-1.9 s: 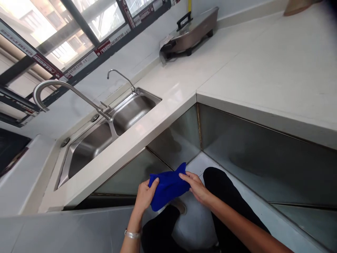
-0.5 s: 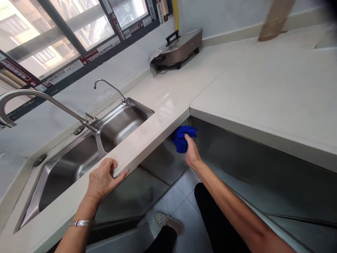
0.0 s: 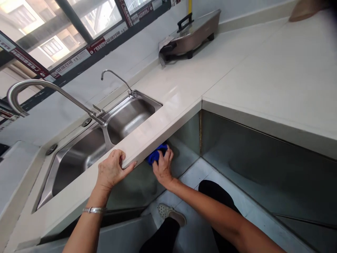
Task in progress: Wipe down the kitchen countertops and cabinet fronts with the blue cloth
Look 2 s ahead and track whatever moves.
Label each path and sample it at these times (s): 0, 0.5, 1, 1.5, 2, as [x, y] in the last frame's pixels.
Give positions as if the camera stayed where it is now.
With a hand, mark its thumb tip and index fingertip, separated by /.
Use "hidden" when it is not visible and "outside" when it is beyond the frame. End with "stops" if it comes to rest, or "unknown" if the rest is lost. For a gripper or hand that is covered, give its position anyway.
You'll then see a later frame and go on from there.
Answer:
blue cloth: [157, 154] [168, 146] [200, 121] [189, 151] [163, 167]
right hand: [155, 160]/[155, 152] [170, 149]/[167, 143] [198, 121]/[196, 119] [186, 145]/[188, 147] [159, 162]/[160, 162]

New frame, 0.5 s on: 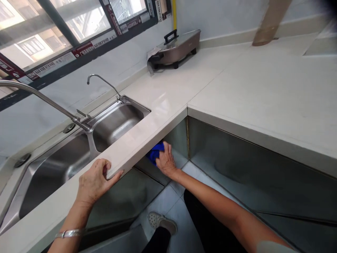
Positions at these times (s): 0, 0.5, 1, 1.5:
blue cloth: [156, 153] [187, 127] [178, 156] [152, 174]
right hand: [159, 155]/[156, 150] [185, 127]/[183, 125] [175, 150]/[176, 153] [148, 169]/[150, 169]

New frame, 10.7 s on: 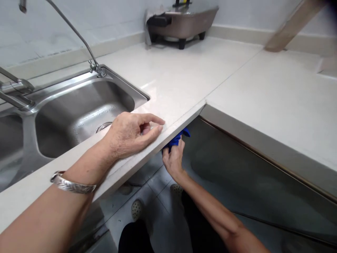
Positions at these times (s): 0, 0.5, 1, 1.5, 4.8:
blue cloth: [176, 138] [120, 188] [147, 170] [123, 193] [164, 163]
left hand: [159, 128]/[162, 125] [128, 161]/[129, 145] [40, 245]/[40, 202] [46, 246]/[40, 208] [44, 239]/[37, 203]
right hand: [167, 149]/[165, 138] [126, 189]/[118, 179] [154, 172]/[143, 171] [132, 199]/[123, 183] [163, 170]/[160, 170]

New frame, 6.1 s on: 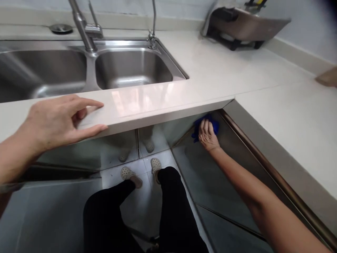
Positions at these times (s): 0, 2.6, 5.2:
blue cloth: [205, 126] hidden [215, 153]
left hand: [104, 126]/[98, 105] [182, 90]/[189, 93] unknown
right hand: [200, 135]/[198, 122] [172, 145]/[172, 141] [216, 161]/[208, 151]

